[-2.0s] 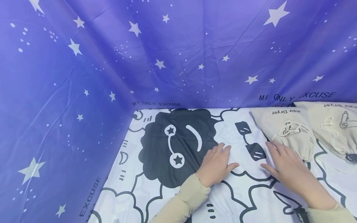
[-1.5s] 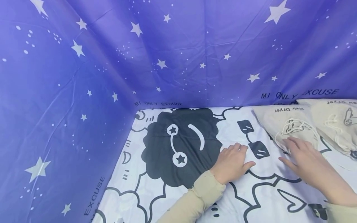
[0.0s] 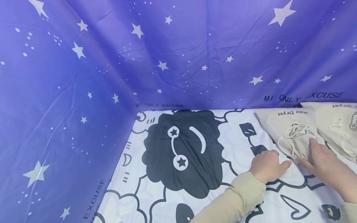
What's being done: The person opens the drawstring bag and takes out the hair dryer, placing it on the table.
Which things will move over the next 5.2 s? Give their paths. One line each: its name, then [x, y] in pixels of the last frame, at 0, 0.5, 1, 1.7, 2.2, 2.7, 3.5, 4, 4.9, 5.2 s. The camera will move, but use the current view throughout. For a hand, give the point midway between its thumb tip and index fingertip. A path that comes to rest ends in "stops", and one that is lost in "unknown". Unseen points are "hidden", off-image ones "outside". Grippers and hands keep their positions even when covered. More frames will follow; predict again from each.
beige drawstring hair dryer bag: [292, 129] [292, 129] [291, 130] [290, 129] [290, 130] [289, 129] [285, 129] [281, 129] [272, 129] [269, 128]
black hair dryer: hidden hidden hidden [303, 165] [300, 164] [299, 163] [294, 164] [288, 164] [278, 162] [274, 161]
right hand: [312, 147] [309, 147] [310, 147] [319, 146] [318, 147] [314, 147] [307, 148] [302, 148] [291, 148] [287, 147]

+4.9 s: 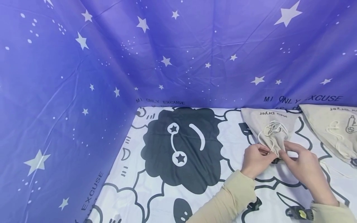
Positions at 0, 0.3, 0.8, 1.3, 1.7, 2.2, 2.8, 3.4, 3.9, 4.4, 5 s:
beige drawstring hair dryer bag: [272, 128] [269, 128] [258, 127] [250, 126] [244, 126] [240, 126] [237, 126] [232, 126] [226, 125] [219, 125] [215, 126]
black hair dryer: [276, 161] [273, 160] [265, 159] [259, 159] [253, 159] [248, 159] [244, 159] [241, 158] [234, 156] [225, 154] [218, 156]
left hand: [280, 154] [276, 153] [269, 152] [262, 151] [256, 151] [251, 150] [247, 152] [244, 151] [236, 151] [227, 149] [218, 152]
right hand: [289, 148] [285, 147] [276, 145] [267, 144] [261, 144] [256, 144] [252, 144] [247, 143] [240, 142] [231, 141] [225, 143]

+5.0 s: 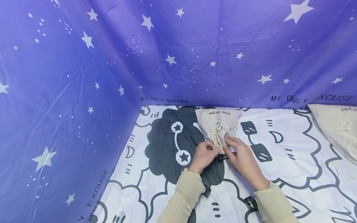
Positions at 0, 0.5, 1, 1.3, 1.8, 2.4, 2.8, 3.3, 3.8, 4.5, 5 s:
left hand: [222, 152] [221, 155] [222, 155] [222, 153] [220, 150] [217, 149] [213, 148] [208, 148] [213, 149] [207, 148] [205, 149]
right hand: [229, 144] [231, 153] [232, 156] [232, 155] [230, 153] [228, 152] [231, 152] [237, 152] [232, 155] [241, 151] [245, 153]

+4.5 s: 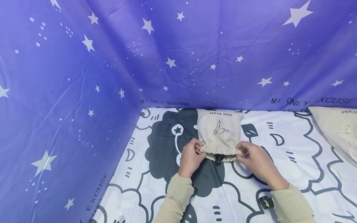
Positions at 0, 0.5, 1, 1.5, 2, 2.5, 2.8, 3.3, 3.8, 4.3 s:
left hand: [208, 151] [205, 152] [204, 151] [206, 150] [202, 152] [203, 152] [201, 151] [201, 150] [200, 149] [199, 147]
right hand: [242, 154] [246, 156] [246, 156] [246, 156] [249, 158] [248, 157] [249, 157] [250, 158] [250, 158] [247, 159]

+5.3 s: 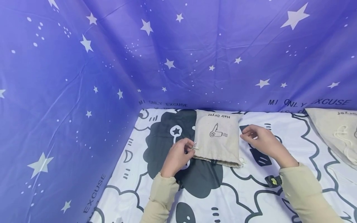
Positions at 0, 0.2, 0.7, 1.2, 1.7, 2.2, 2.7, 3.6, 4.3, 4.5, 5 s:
black hair dryer: [214, 162] [214, 162] [214, 162] [214, 162] [210, 160] [206, 158] [202, 157] [190, 148] [195, 147] stops
left hand: [199, 149] [203, 155] [207, 159] [214, 160] [220, 164] [217, 164] [206, 160] [197, 151] [202, 150] stops
right hand: [247, 136] [246, 134] [239, 135] [236, 135] [240, 136] [242, 136] [241, 141] [236, 151] [252, 141] [255, 141] [258, 144]

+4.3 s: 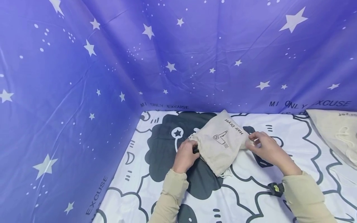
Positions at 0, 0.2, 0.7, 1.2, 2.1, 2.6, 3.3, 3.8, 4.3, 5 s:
beige drawstring hair dryer bag: [220, 142] [220, 142] [220, 142] [221, 142] [220, 141] [224, 142] [222, 141] [226, 142] [225, 141] [229, 141]
left hand: [203, 151] [204, 149] [204, 148] [196, 148] [200, 147] [198, 147] [200, 149] [196, 148] [200, 150] [198, 150]
right hand: [253, 142] [256, 143] [260, 146] [263, 145] [251, 135] [259, 135] [255, 132] [263, 131] [254, 128] [263, 129]

